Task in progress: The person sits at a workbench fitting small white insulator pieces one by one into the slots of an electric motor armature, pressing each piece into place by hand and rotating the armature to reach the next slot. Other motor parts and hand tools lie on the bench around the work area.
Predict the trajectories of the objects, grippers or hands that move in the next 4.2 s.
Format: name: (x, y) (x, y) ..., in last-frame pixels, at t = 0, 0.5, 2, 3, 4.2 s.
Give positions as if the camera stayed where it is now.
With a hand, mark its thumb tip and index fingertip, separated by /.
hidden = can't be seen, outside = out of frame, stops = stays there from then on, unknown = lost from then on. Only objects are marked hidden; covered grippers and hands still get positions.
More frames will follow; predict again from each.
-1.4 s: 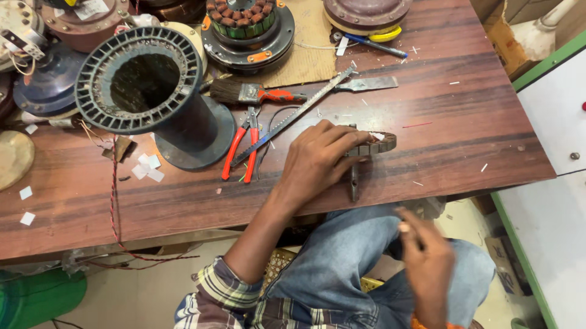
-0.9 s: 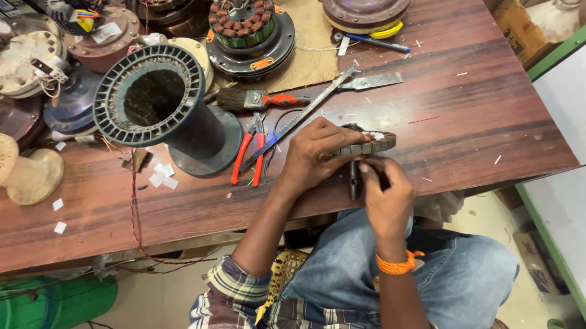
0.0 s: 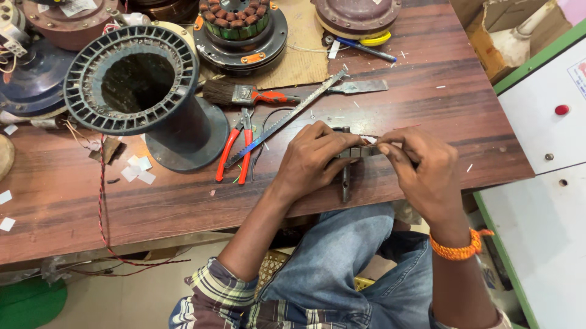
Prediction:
left hand: (351, 161)/(358, 139) (354, 161)/(362, 139) (357, 170)/(361, 138) (347, 144)/(359, 135) (355, 162)/(358, 138)
right hand: (381, 144)/(385, 139) (373, 130)/(372, 123) (394, 130)/(393, 122) (369, 154)/(379, 148) (396, 153)/(399, 150)

